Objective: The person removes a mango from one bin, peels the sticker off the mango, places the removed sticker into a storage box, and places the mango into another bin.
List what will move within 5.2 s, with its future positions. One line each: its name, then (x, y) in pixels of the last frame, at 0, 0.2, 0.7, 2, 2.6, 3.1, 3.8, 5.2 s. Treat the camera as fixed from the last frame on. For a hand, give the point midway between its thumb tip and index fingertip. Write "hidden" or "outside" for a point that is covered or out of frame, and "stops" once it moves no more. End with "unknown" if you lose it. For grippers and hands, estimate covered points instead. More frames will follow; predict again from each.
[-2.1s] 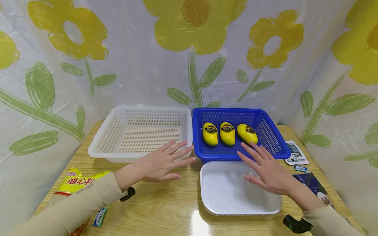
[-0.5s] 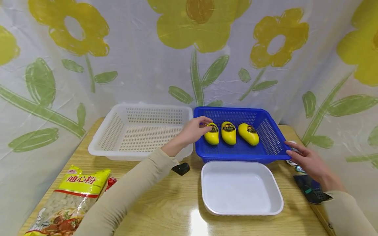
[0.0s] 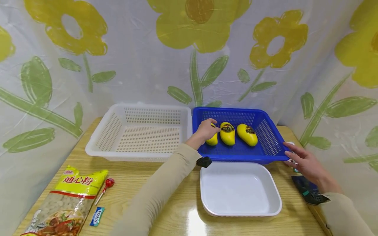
yellow mango: (212, 134) (212, 135) (211, 135) (214, 136) (213, 136) (217, 130) (219, 140) (185, 190)
black and gold sticker: hidden hidden hidden (216, 131) (216, 133) (218, 125) (222, 135) (186, 188)
left hand: (213, 126) (212, 126) (210, 128) (213, 132) (213, 133) (217, 126) (219, 136) (183, 188)

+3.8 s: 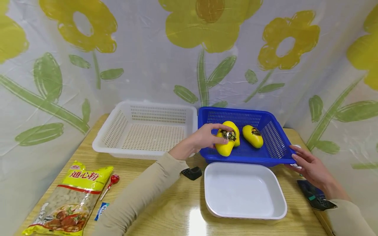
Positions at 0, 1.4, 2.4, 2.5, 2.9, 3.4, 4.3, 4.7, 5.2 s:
yellow mango: (225, 141) (189, 189) (183, 187) (183, 187) (182, 187) stops
black and gold sticker: (228, 135) (190, 187) (184, 183) stops
left hand: (225, 137) (187, 187) (182, 181) (182, 181) (182, 181) (182, 181) (181, 181) (180, 181) (178, 180)
right hand: (284, 150) (284, 151) (285, 151) (285, 151) (286, 150) (302, 152) (279, 161) (228, 168) (185, 176)

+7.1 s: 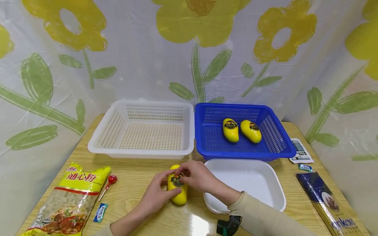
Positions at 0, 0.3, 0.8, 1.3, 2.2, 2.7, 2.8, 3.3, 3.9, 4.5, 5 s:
black and gold sticker: (177, 180) (179, 178) (224, 169) (235, 184) (219, 183) (218, 185) (218, 185) (218, 185) (218, 186) hidden hidden
right hand: (174, 176) (177, 172) (220, 166) (229, 179) (215, 180) (214, 181) (214, 182) (215, 182) (217, 183) (194, 173) (177, 175)

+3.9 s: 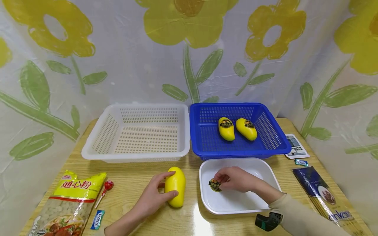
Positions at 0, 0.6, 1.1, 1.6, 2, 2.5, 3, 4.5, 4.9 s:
yellow mango: (175, 187) (172, 186) (172, 186) (169, 185) (167, 188) (167, 187) (166, 190) (170, 129) (159, 134)
left hand: (173, 181) (171, 179) (165, 177) (125, 152) (95, 132) (91, 138) stops
right hand: (214, 183) (190, 174) (173, 177) (163, 181) (159, 184) (159, 184) (157, 185) (162, 122) (152, 127)

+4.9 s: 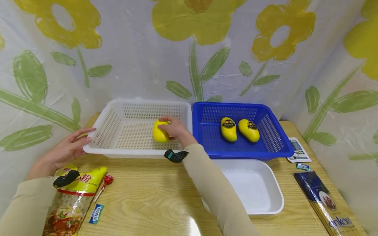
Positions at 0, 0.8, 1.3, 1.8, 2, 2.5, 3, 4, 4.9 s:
yellow mango: (161, 131) (159, 140) (163, 139) stops
left hand: (91, 134) (91, 134) (91, 134) (91, 134) (91, 134) (91, 134) (86, 113) (161, 111) (211, 117)
right hand: (155, 124) (152, 134) (167, 124) (232, 137) (256, 140) (283, 140) (280, 144) stops

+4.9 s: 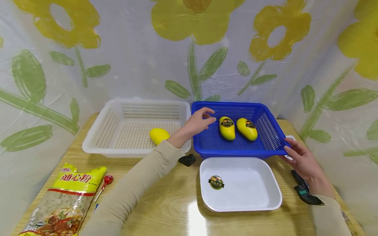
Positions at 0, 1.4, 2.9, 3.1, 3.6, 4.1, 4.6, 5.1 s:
left hand: (210, 116) (222, 119) (225, 125) (226, 125) (225, 126) (224, 126) (226, 120) (224, 127)

